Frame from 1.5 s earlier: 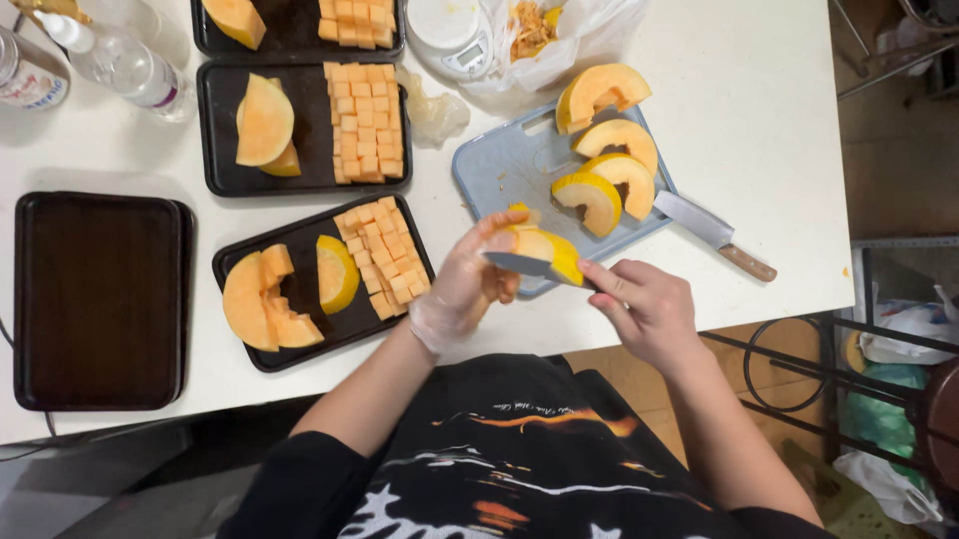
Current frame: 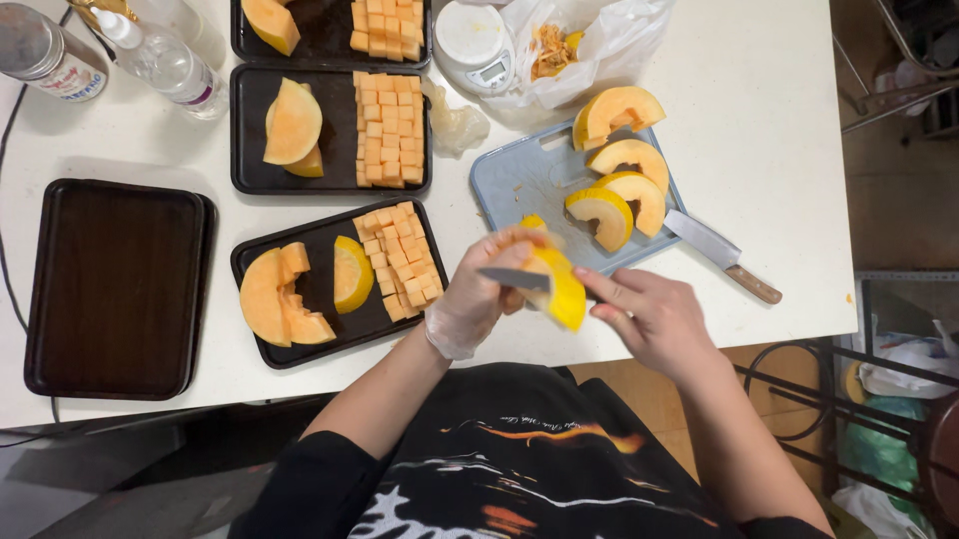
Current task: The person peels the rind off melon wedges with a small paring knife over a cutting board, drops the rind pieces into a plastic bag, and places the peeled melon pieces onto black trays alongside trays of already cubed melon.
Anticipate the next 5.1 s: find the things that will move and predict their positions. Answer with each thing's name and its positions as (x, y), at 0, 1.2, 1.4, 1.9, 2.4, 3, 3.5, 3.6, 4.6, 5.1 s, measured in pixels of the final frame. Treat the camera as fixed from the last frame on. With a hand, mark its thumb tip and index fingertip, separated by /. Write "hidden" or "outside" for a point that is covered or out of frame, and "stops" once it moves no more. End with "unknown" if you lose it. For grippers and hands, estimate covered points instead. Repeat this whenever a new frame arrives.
black-handled paring knife: (533, 283) (615, 346) (650, 339) (714, 328) (715, 311) (717, 314) (705, 318) (716, 315) (708, 286) (679, 233)
small melon wedge: (542, 275) (596, 302) (622, 297) (670, 291) (671, 287) (670, 296) (667, 303) (672, 311) (659, 302) (611, 262)
strip of yellow melon rind: (563, 287) (677, 378) (736, 377) (833, 377) (842, 364) (830, 375) (835, 385) (850, 393) (801, 359) (733, 283)
left hand: (525, 246)/(543, 247) (597, 303)/(620, 290) (632, 306)/(647, 282) (704, 309)/(718, 286) (711, 305)/(717, 277) (708, 314)/(717, 293) (716, 328)/(708, 288) (724, 333)/(717, 294) (698, 315)/(699, 293) (621, 264)/(634, 259)
right hand: (588, 310)/(577, 270) (667, 382)/(668, 336) (704, 376)/(710, 330) (764, 357)/(768, 312) (765, 338)/(765, 295) (761, 339)/(758, 299) (761, 346)/(755, 297) (765, 342)/(760, 296) (760, 313)/(742, 275) (716, 267)/(703, 240)

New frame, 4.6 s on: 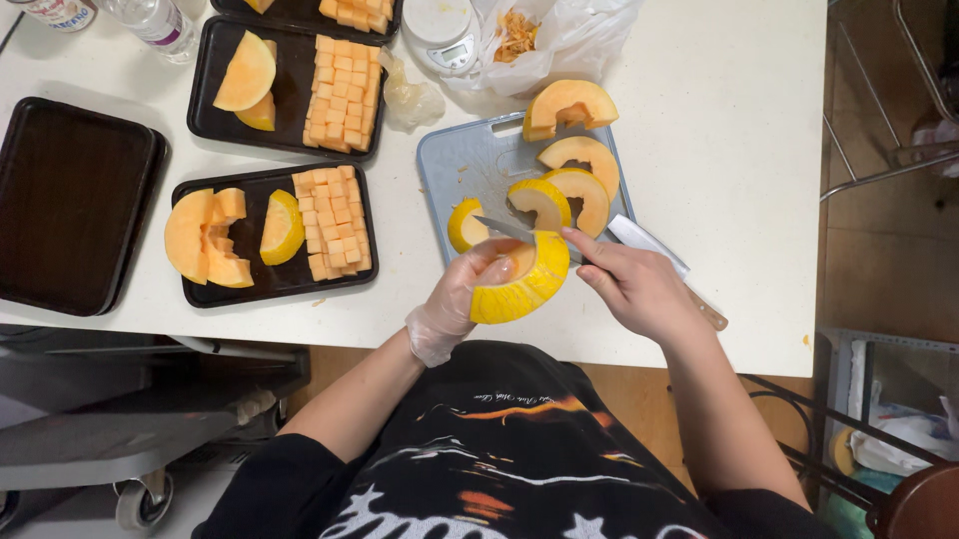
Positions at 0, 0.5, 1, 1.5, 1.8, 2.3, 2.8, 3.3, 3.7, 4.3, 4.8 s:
black-handled paring knife: (527, 237) (533, 192) outside outside outside outside outside outside outside outside outside
small melon wedge: (517, 266) (495, 228) (455, 213) (468, 158) (472, 148) (473, 156) stops
strip of yellow melon rind: (532, 287) (521, 221) outside outside outside stops
white plastic bag of melon scraps: (551, 42) (551, 42) (551, 42) (551, 42) (551, 42) (542, 26) (561, 27) (596, 29) outside outside outside
left hand: (506, 262)/(529, 248) (470, 215)/(493, 216) (429, 177)/(450, 177) (465, 116)/(460, 109) (473, 119)/(473, 101) (493, 4)/outside (579, 27)/(571, 18) outside outside (552, 4)/outside (564, 23)/(575, 6)
right hand: (575, 272)/(563, 229) (564, 230)/(560, 203) outside outside outside outside (633, 8)/(653, 8) outside outside outside outside

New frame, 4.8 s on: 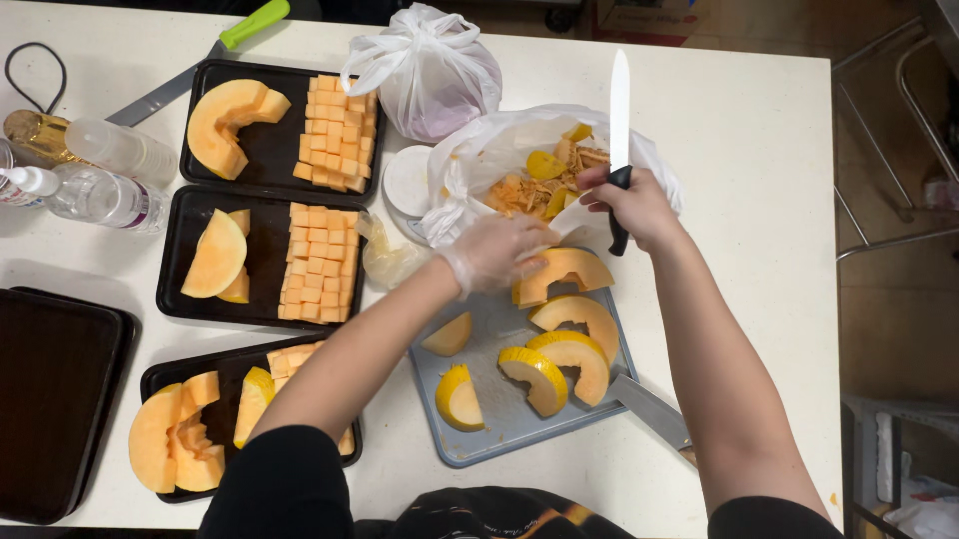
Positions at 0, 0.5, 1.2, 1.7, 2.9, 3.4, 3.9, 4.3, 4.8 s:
black-handled paring knife: (619, 150) (657, 168) (641, 235) (616, 224) (731, 336) (651, 228) (666, 186) (668, 179) (715, 203)
white plastic bag of melon scraps: (548, 177) (547, 180) (554, 155) (552, 150) (563, 164) (559, 153) (567, 193) (561, 181) (554, 179)
left hand: (538, 264)/(550, 241) (530, 114)/(552, 114) (505, 183)/(519, 197) (516, 218)/(509, 200) (506, 200)/(509, 193) (562, 208)/(550, 189) (525, 244)/(512, 216) (532, 165)/(532, 135) (527, 195)/(538, 183)
right hand: (594, 187)/(581, 177) (615, 200)/(605, 191) (588, 261)/(580, 253) (573, 247)/(560, 237) (675, 341)/(661, 328) (600, 248)/(581, 222) (644, 210)/(644, 182) (643, 202)/(629, 184) (671, 220)/(663, 207)

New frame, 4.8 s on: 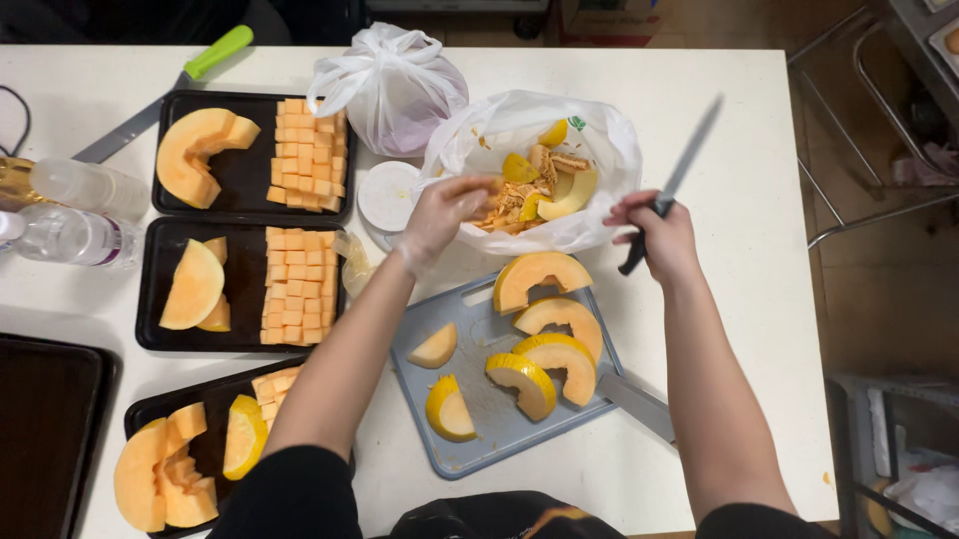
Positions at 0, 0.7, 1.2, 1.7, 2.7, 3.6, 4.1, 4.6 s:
black-handled paring knife: (671, 186) (691, 459) (694, 507) (735, 448) (506, 313) (636, 505) outside (548, 537)
small melon wedge: (435, 346) (435, 346) (435, 346) (435, 346) (435, 346) (412, 406) (399, 383) (387, 394)
white plastic bag of melon scraps: (533, 172) (533, 172) (533, 172) (533, 172) (513, 248) (501, 292) stops
blue-grey cutting board: (506, 368) (508, 400) (500, 409) (475, 444) (473, 452) stops
wooden-handled kitchen knife: (647, 410) (679, 521) (674, 507) (704, 445) (701, 420) stops
left hand: (488, 190)/(499, 178) (426, 478)/(400, 449) (438, 511)/(416, 480) outside/(377, 505) (445, 326)/(423, 290) (410, 471)/(401, 431) (397, 435)/(388, 413) (374, 444)/(362, 403)
right hand: (631, 206)/(623, 194) (683, 481)/(702, 456) (694, 519)/(704, 502) (722, 455)/(732, 437) (488, 341)/(494, 334) (601, 507)/(597, 515) outside outside

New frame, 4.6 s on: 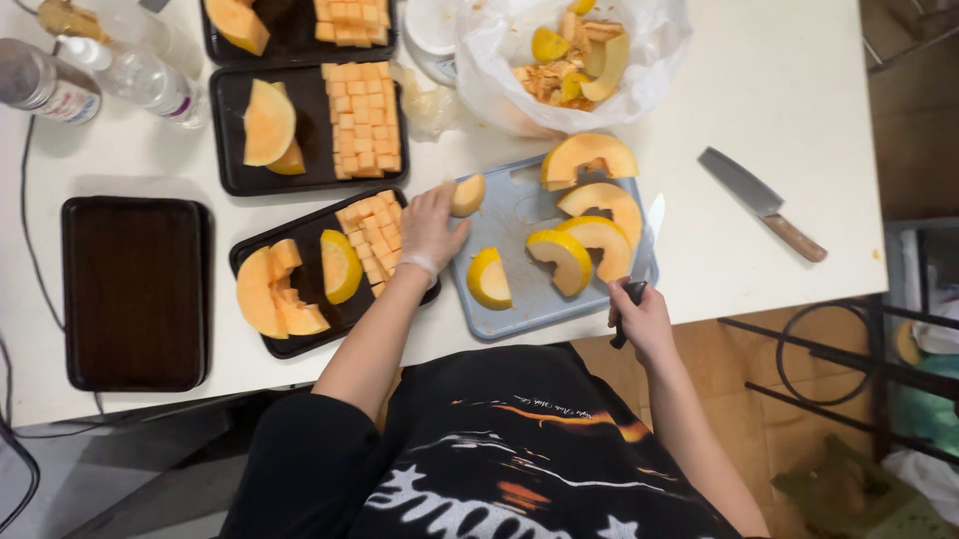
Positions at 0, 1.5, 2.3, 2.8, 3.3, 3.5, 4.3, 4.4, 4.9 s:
black-handled paring knife: (640, 269) (558, 254) (571, 268) (563, 250) (521, 243) (512, 255) (583, 86) (585, 93) (528, 260)
small melon wedge: (468, 195) (159, 277) stops
half-moon melon wedge with yellow rind: (489, 279) (490, 280) (486, 282) (480, 263) (492, 265) (488, 255) (493, 102) (496, 120) (519, 226)
left hand: (469, 219)/(454, 181) (468, 290)/(456, 254) (485, 305)/(466, 264) (485, 279)/(496, 248) (495, 281)/(507, 276) (483, 269)/(495, 261) (494, 92)/(499, 81) (497, 125)/(500, 109) (506, 253)/(513, 213)
right hand: (610, 282)/(610, 292) (539, 278)/(537, 272) (560, 296)/(555, 289) (562, 273)/(542, 276) (534, 280)/(526, 278) (536, 289)/(529, 281) (597, 100)/(586, 108) (598, 120)/(585, 128) (559, 290)/(555, 250)

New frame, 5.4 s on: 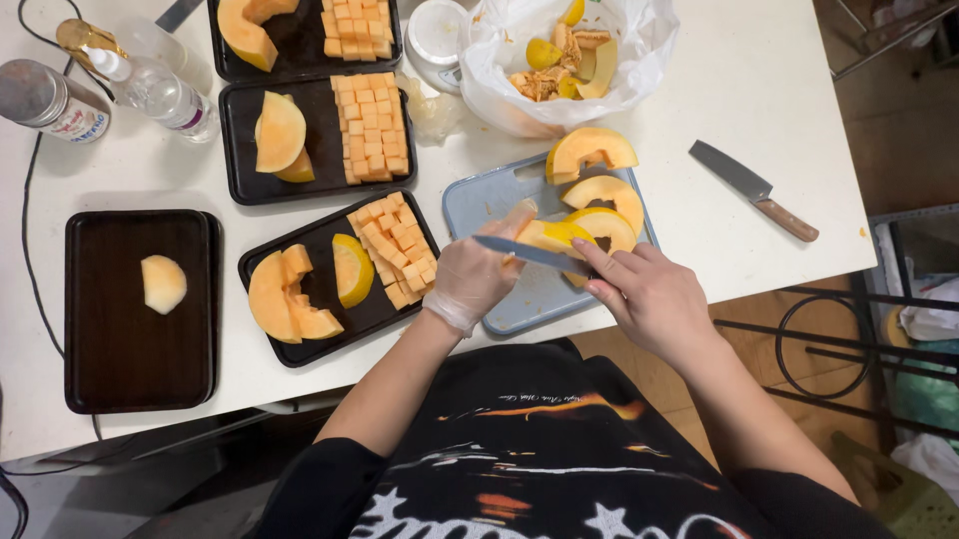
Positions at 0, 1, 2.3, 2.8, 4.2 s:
black-handled paring knife: (545, 258) (544, 225) (540, 235) (528, 243) (505, 256)
half-moon melon wedge with yellow rind: (551, 238) (526, 221) (523, 215) (514, 225) (507, 252)
left hand: (524, 251)/(530, 207) (521, 240)/(513, 194) (484, 214)/(499, 198) (475, 218)/(489, 205) (479, 235)/(495, 219)
right hand: (587, 285)/(578, 238) (577, 255)/(569, 218) (577, 266)/(571, 217) (565, 268)/(553, 223) (564, 281)/(546, 241)

